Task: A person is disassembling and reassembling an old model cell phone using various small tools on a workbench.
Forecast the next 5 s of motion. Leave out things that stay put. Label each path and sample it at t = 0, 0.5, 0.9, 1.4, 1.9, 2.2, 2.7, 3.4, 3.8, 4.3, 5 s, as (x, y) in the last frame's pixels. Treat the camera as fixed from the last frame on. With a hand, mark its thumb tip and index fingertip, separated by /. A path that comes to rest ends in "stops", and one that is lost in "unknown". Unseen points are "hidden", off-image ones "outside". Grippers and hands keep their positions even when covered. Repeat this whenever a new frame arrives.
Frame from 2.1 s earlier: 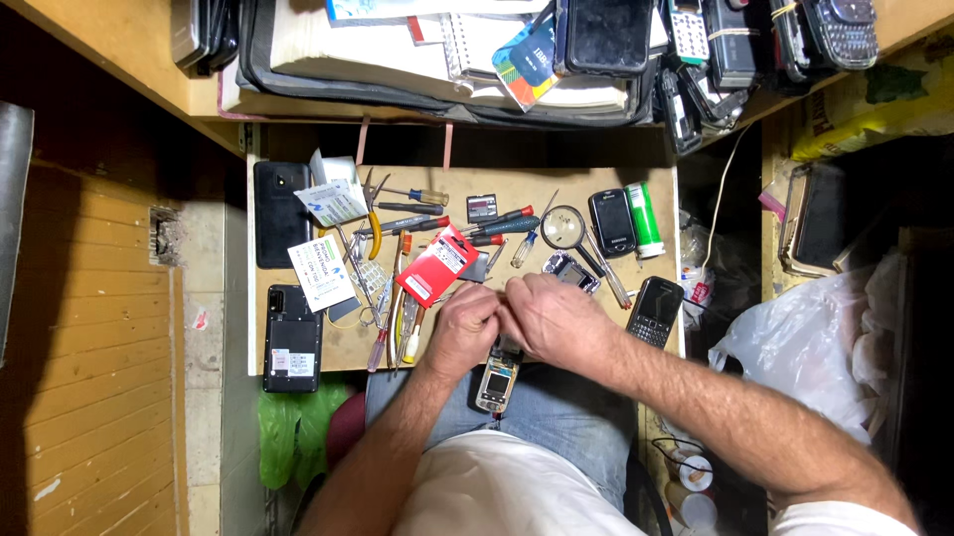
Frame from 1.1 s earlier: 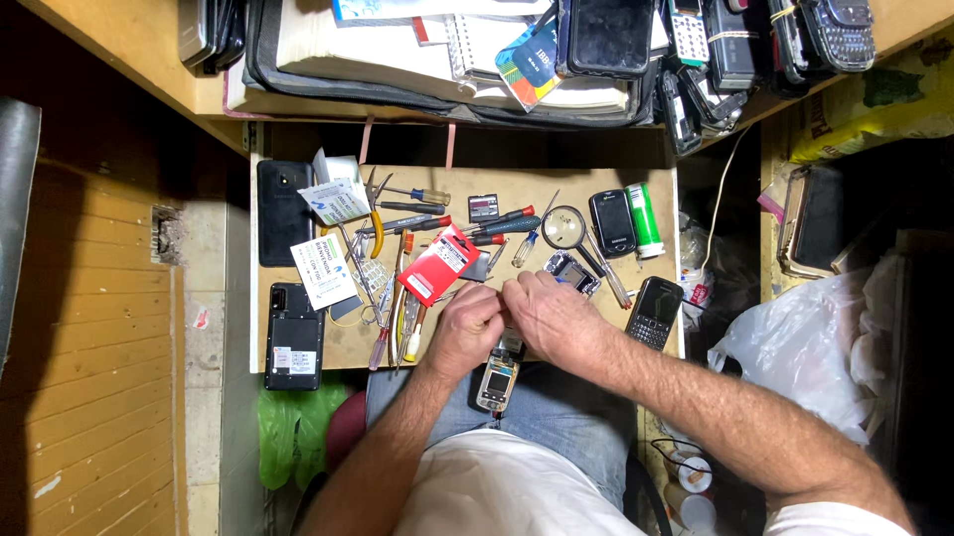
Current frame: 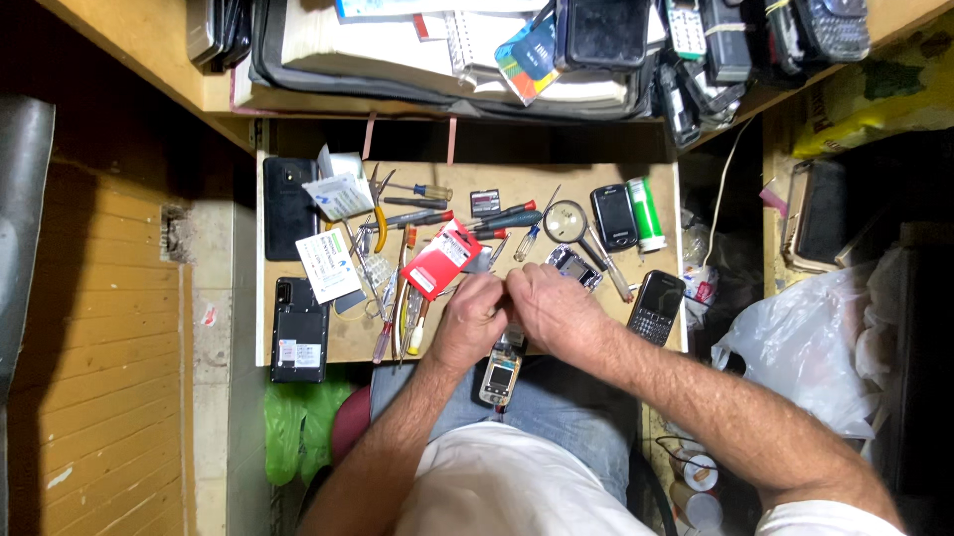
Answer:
open flip phone with exposed internals: (507, 351) (508, 342) (504, 336) (505, 335) (503, 334) (503, 333) (505, 331) (501, 327) (507, 336) stops
left hand: (508, 302)/(514, 295) (532, 342)/(496, 301) (518, 338)/(500, 296) (523, 332)/(502, 295) (522, 331)/(503, 293) (523, 331)/(502, 293) (524, 331)/(505, 291) (519, 333)/(502, 294) (502, 314)/(503, 297) (505, 278)/(500, 275) (580, 273)/(575, 270)
right hand: (514, 299)/(522, 295) (537, 308)/(539, 301) (532, 303)/(533, 294) (531, 302)/(530, 297) (528, 303)/(528, 299) (529, 304)/(526, 300) (535, 300)/(533, 294) (538, 315)/(530, 304) (541, 320)/(533, 306) (542, 317)/(536, 304) (538, 316)/(541, 322)

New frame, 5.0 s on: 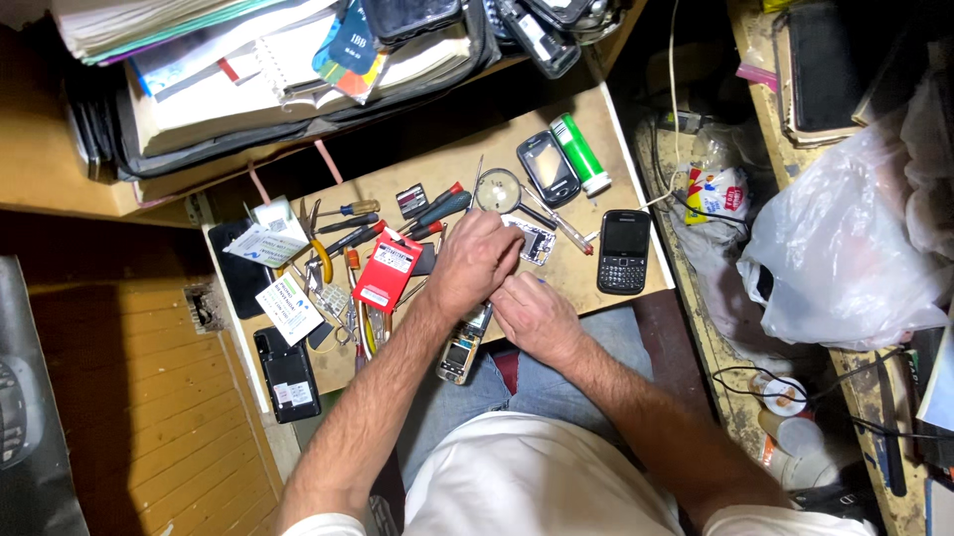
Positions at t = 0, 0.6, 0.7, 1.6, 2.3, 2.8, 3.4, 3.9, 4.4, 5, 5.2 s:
thin precision screwdriver: hidden hidden hidden hidden (522, 287) (518, 290) (514, 293) (504, 291) (496, 285) (512, 289) (498, 291)
left hand: (520, 242)/(516, 240) (517, 235)/(517, 231) (503, 232)/(502, 226) (488, 328)/(454, 299) (494, 334)/(461, 296) (494, 332)/(481, 302) (493, 331)/(481, 302) (493, 331)/(481, 302) (484, 308)/(480, 292) (496, 295)/(500, 282) (496, 294)/(503, 284)
right hand: (489, 300)/(498, 303) (491, 296)/(495, 296) (494, 296)/(489, 290) (498, 290)/(484, 273) (512, 287)/(507, 279) (506, 287)/(500, 281) (503, 290)/(496, 284) (496, 293)/(491, 288) (486, 288)/(484, 287) (509, 298)/(520, 299) (497, 302)/(514, 286)

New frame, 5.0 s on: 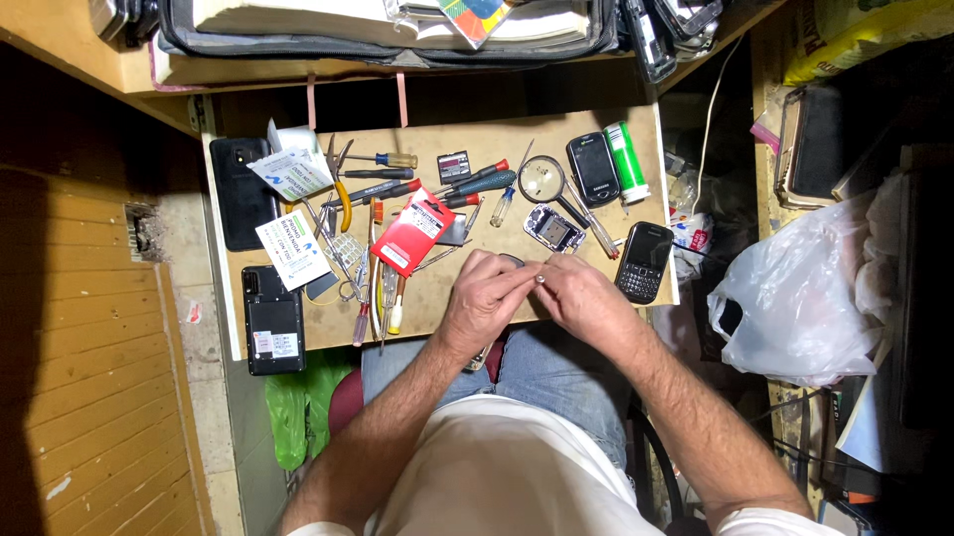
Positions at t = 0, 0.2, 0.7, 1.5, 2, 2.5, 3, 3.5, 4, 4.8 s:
left hand: (532, 280)/(542, 268) (530, 279)/(541, 270) (523, 278)/(532, 273) (520, 275)/(521, 289) (517, 275)/(529, 277) (517, 273)/(522, 289) stops
right hand: (533, 286)/(542, 289) (536, 287)/(548, 274) (529, 281)/(547, 286) (528, 279)/(544, 282) (527, 278)/(535, 278) (510, 279)/(535, 277) (519, 282)/(529, 275) (520, 279)/(538, 279) (524, 278)/(529, 275) (522, 280)/(529, 275)

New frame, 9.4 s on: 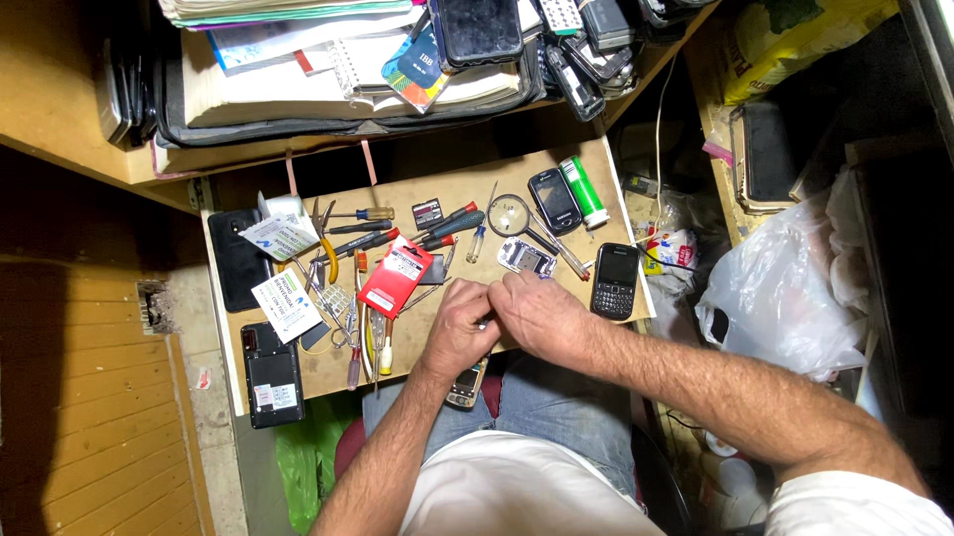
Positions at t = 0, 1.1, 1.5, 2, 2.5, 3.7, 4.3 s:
left hand: (506, 310)/(501, 316) (501, 332)/(488, 282) (499, 326)/(493, 298) (497, 324)/(496, 306) (500, 324)/(491, 298) stops
right hand: (499, 311)/(508, 302) (523, 319)/(528, 314) (523, 318)/(522, 311) stops

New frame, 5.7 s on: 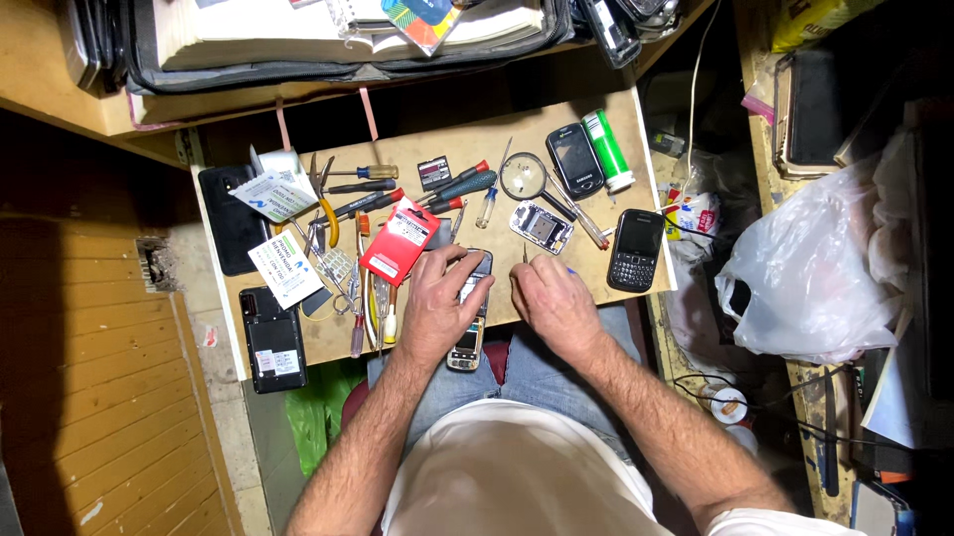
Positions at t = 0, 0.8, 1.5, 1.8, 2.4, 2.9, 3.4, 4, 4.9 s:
open flip phone with exposed internals: (470, 311) (470, 309) (471, 306) (468, 297) (471, 283) (480, 288) (486, 298) (483, 300) (469, 302)
thin precision screwdriver: (526, 261) (519, 265) (513, 270) (515, 270) hidden hidden hidden (512, 253) (502, 247)
left hand: (490, 279)/(482, 256) (490, 280)/(482, 257) (499, 328)/(453, 278) (482, 312)/(452, 278) (477, 285)/(474, 252) (490, 294)/(483, 255) (504, 294)/(497, 267) (502, 293)/(495, 268) (455, 271)/(483, 278)
right hand: (517, 279)/(518, 274) (557, 236)/(553, 224) (508, 299)/(501, 281) (526, 284)/(505, 273) (520, 267)/(509, 249) (497, 266)/(489, 250) (505, 266)/(495, 248) (508, 271)/(492, 253) (496, 269)/(490, 266)

